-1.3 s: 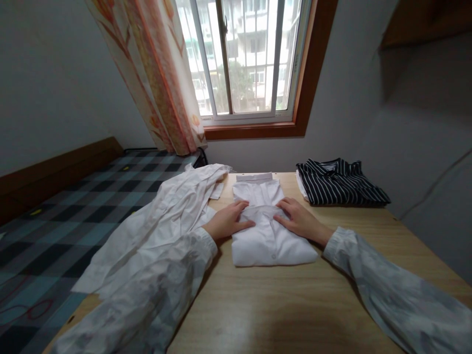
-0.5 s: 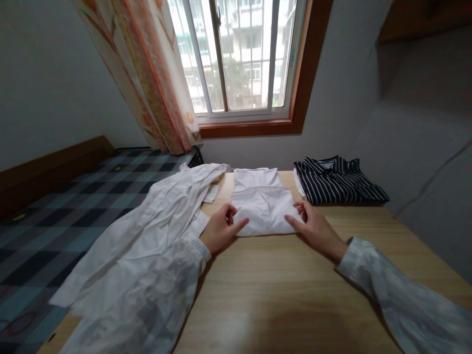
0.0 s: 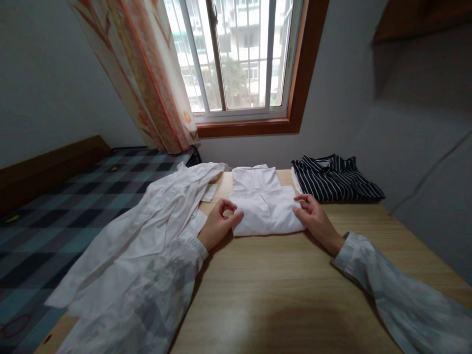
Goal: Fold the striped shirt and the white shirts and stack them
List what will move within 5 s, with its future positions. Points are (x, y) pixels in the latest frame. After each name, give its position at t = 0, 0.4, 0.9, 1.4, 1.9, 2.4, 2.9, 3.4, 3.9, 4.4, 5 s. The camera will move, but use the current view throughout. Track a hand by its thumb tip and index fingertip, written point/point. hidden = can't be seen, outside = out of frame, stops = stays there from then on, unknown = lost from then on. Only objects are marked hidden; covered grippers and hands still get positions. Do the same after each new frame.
left hand: (245, 212)/(234, 210) (247, 211)/(236, 210) (243, 214)/(232, 201) (247, 216)/(252, 214) (268, 217)/(257, 223) (259, 209)/(256, 217) (277, 229)/(272, 208) (270, 227)/(260, 207) (269, 228)/(262, 205) (265, 222)/(254, 203) (254, 214)/(247, 202)
right hand: (290, 210)/(295, 201) (291, 214)/(290, 203) (290, 211)/(291, 205) (285, 211)/(279, 205) (269, 206)/(265, 200) (270, 197)/(271, 198) (276, 203)/(269, 195) (288, 236)/(273, 226) (287, 238)/(272, 222) (274, 214)/(270, 200) (252, 192)/(254, 194)

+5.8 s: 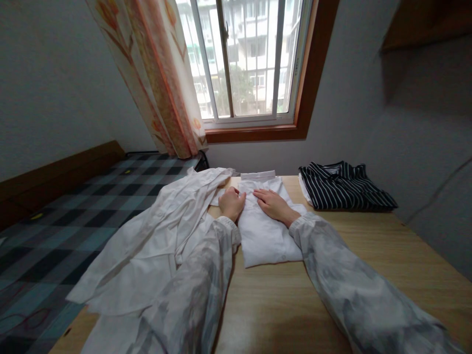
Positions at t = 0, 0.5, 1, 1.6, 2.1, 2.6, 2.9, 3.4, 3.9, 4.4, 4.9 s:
white collared shirt: (265, 220) (266, 218) (267, 220) (267, 223) (264, 221) (270, 216) (273, 212) (280, 232) (279, 236) (276, 234) (277, 229)
left hand: (244, 192)/(239, 194) (239, 191)/(237, 191) (271, 183)/(266, 181) (262, 180)/(264, 181) (250, 174)/(247, 177) (248, 186)/(247, 185) (248, 182)/(246, 179) (246, 237)/(247, 244) (265, 249)/(256, 257) (251, 229)/(242, 224) (249, 203)/(245, 211)
right hand: (259, 201)/(251, 195) (278, 189)/(276, 185) (279, 193)/(280, 184) (276, 195)/(275, 184) (275, 190)/(278, 183) unknown

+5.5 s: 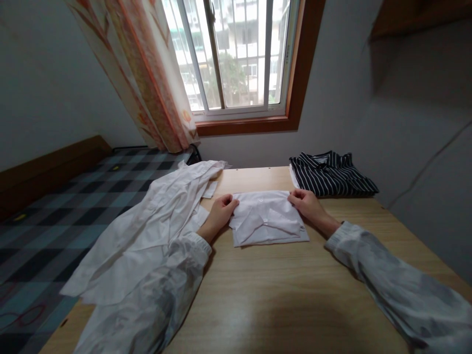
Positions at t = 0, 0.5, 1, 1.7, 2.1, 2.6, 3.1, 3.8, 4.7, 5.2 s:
white collared shirt: (266, 217) (266, 215) (265, 212) (265, 213) (265, 213) (267, 212) (260, 200) (261, 210) (262, 205) (262, 204)
left hand: (238, 201)/(230, 208) (235, 198)/(231, 207) (235, 201)/(232, 198) (238, 201)/(236, 197) (249, 214)/(246, 211) (257, 235)/(260, 226) (235, 201)/(234, 201) (243, 208)/(239, 202) (239, 199)/(231, 200) (242, 209)/(232, 211)
right hand: (286, 198)/(292, 202) (284, 199)/(288, 195) (284, 199)/(288, 190) (285, 201)/(285, 195) (288, 201)/(285, 198) (289, 202)/(284, 200) (281, 204)/(280, 203) (280, 203)/(278, 196) (285, 200)/(286, 197) (287, 199)/(288, 194)

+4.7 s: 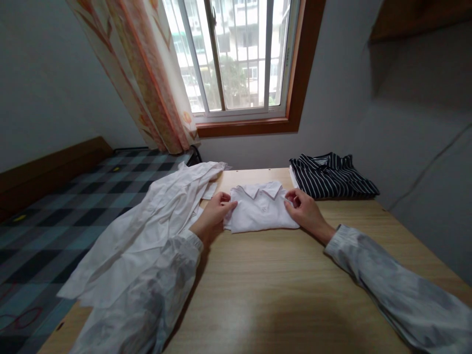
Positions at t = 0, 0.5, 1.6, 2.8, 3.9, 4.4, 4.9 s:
left hand: (239, 201)/(231, 202) (242, 211)/(232, 213) (241, 204)/(235, 207) (234, 203)/(226, 212) (235, 198)/(231, 205) (235, 203)/(231, 209) (234, 197)/(229, 199)
right hand: (285, 202)/(286, 200) (287, 201)/(288, 197) (286, 201)/(291, 203) (284, 207)/(287, 204) (285, 193)/(285, 198) (284, 200)/(290, 204) (285, 188)/(288, 198)

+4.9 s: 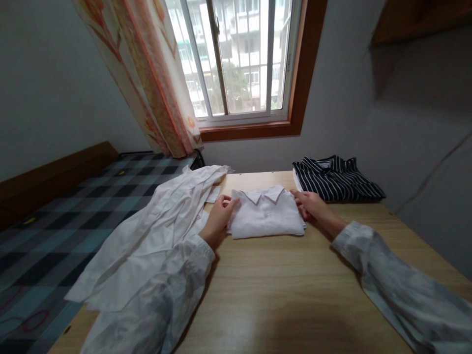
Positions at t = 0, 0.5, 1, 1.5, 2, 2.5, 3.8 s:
white collared shirt: (265, 212) (264, 211) (265, 211) (261, 213) (263, 212) (264, 214) (272, 222)
left hand: (238, 201)/(234, 202) (232, 200)/(232, 205) (239, 202)/(239, 196) (255, 218)/(251, 200) (255, 213)/(249, 192) (257, 205)/(252, 191) (247, 209)/(239, 195)
right hand: (289, 191)/(292, 201) (287, 193)/(287, 192) (290, 194)/(290, 187) (265, 221)/(262, 200) (273, 213)/(268, 198) (270, 209)/(270, 192) (287, 200)/(290, 192)

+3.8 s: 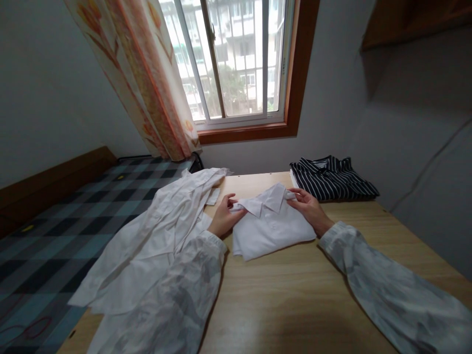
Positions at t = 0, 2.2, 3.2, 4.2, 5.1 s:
white collared shirt: (271, 222) (329, 172) (333, 175) stops
white long-sleeved shirt: (150, 235) (150, 235) (150, 235) (150, 235) (160, 217)
left hand: (247, 210)/(239, 196) (244, 204)/(241, 203) (241, 208)/(241, 207) (232, 199)/(228, 191) (178, 194)/(176, 197)
right hand: (285, 200)/(287, 192) (346, 163)/(354, 159) (299, 186)/(304, 169) (280, 222)/(273, 204) (280, 222)/(273, 205)

